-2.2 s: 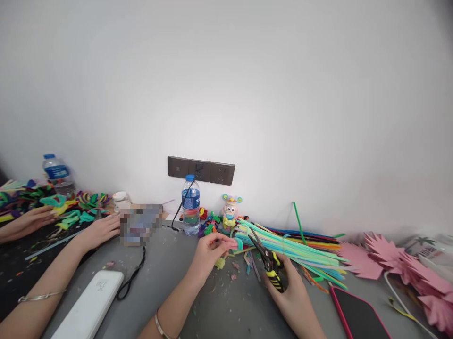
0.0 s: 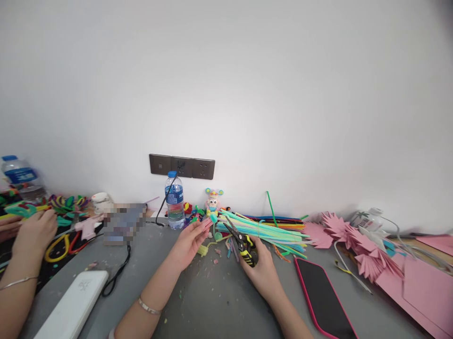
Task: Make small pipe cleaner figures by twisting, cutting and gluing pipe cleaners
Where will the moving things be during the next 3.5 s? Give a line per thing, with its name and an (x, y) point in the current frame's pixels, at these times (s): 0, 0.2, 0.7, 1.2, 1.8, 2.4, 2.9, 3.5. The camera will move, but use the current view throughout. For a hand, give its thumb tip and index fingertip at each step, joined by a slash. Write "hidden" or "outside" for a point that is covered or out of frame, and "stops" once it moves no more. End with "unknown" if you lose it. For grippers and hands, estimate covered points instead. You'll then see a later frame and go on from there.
pink and green pipe cleaner figure: (209, 221) (208, 222) (207, 221) (207, 224) (227, 240) (237, 256) (237, 260) (237, 262)
black and yellow pliers: (243, 246) (244, 246) (242, 248) (237, 255) (236, 250) stops
left hand: (206, 225)/(202, 225) (207, 226)/(202, 225) (206, 225)/(199, 226) (206, 224)/(202, 220) (223, 239)/(220, 238) (235, 257)/(231, 251) (235, 270)/(236, 258) (239, 271)/(239, 262)
right hand: (241, 254)/(244, 239) (241, 254)/(244, 239) (244, 258)/(246, 242) (237, 263)/(240, 244) (239, 256)/(240, 240) (238, 260)/(236, 250) (236, 262)/(234, 257) (236, 264)/(235, 258)

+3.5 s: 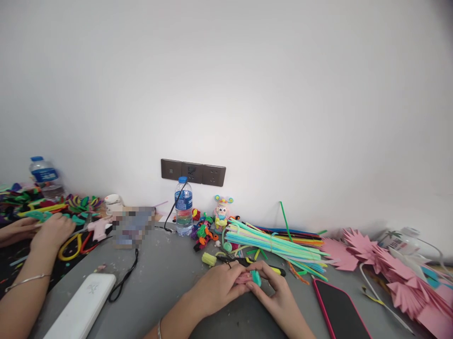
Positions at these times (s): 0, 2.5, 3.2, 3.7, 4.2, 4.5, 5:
pink and green pipe cleaner figure: (248, 278) (240, 279) (239, 266) (205, 223) (205, 221) (205, 224) (205, 226)
left hand: (251, 288)/(250, 278) (246, 279)/(245, 285) (234, 261)/(227, 260) (199, 218)/(195, 225) (208, 225)/(202, 222) (209, 227)/(206, 223) (205, 221)/(207, 225)

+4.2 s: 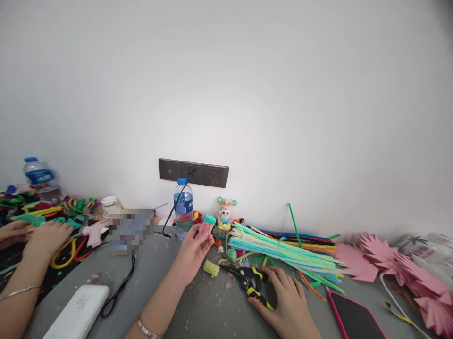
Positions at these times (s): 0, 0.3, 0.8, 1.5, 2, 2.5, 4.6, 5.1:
pink and green pipe cleaner figure: (207, 226) (206, 228) (207, 231) (211, 237) (216, 243) (232, 251) (239, 295) (239, 295)
black and yellow pliers: (251, 282) (251, 282) (251, 282) (293, 275) (301, 277) (260, 281) (292, 281) (295, 276)
smartphone in a beige case: (131, 231) (131, 231) (131, 231) (131, 231) (131, 231) (131, 231) hidden (126, 200)
left hand: (209, 231)/(203, 228) (210, 233)/(208, 228) (207, 227)/(209, 230) (216, 236)/(210, 228) (220, 237)/(216, 239) (229, 248)/(228, 247) unknown
right hand: (253, 293)/(258, 270) (255, 294)/(256, 270) (255, 298)/(257, 267) (294, 275)/(283, 263) (288, 276)/(284, 260) (266, 297)/(261, 269) (275, 276)/(281, 261) (277, 274)/(283, 259)

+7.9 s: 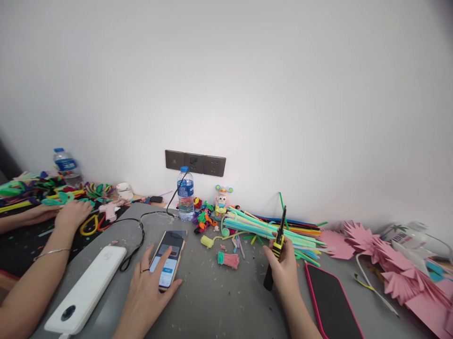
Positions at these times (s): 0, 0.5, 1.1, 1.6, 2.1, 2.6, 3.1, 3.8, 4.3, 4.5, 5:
left hand: (173, 273)/(170, 249) (163, 286)/(167, 272) (167, 273)/(163, 250) (171, 253)/(168, 236) (169, 256)/(169, 243) (172, 251)/(172, 240) (171, 256)/(171, 245) (176, 250)/(173, 238) (173, 254)/(174, 242) (177, 249)/(174, 237) (173, 254)/(173, 240)

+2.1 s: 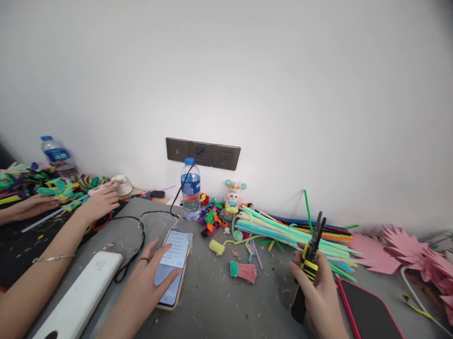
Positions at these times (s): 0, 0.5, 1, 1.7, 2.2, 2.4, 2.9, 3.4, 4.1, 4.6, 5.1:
left hand: (171, 265)/(171, 247) (175, 258)/(175, 243) (174, 265)/(173, 250) (179, 257)/(176, 241) (176, 262)/(177, 246) (180, 256)/(177, 240) (175, 263)/(175, 245) (175, 272)/(176, 250) (176, 283)/(179, 258) (169, 292)/(172, 258) (170, 285)/(162, 252)

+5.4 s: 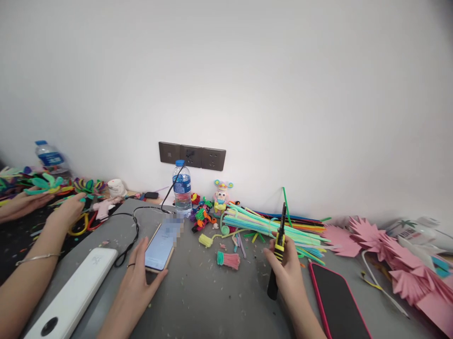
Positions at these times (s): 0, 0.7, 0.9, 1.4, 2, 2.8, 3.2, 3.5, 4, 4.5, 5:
pink and green pipe cleaner figure: (229, 260) (229, 260) (229, 260) (229, 260) (229, 260) (228, 259) (227, 239) (215, 227) (227, 248) (218, 241) (211, 233)
black and yellow pliers: (279, 248) (277, 248) (277, 247) (277, 247) (275, 248) (254, 244) (264, 239) (256, 238) (256, 241) (255, 250) (242, 252)
smartphone in a beige case: (163, 244) (160, 242) (160, 242) (160, 241) (158, 227) (155, 220) stops
left hand: (160, 262)/(147, 236) (158, 259)/(147, 235) (157, 259)/(146, 234) (157, 256)/(143, 233) (156, 238)/(146, 216) (226, 269)/(232, 250) (230, 242)/(231, 240) (228, 232)/(224, 225) (236, 261)/(239, 233) (233, 248)/(228, 234) (224, 240)/(215, 227)
right hand: (265, 245)/(272, 237) (264, 245)/(271, 236) (264, 244)/(271, 237) (263, 245)/(271, 237) (263, 245)/(269, 237) (249, 254)/(250, 235) (256, 245)/(262, 230) (253, 248)/(260, 228) (256, 254)/(256, 231) (253, 260)/(253, 244) (250, 264)/(244, 244)

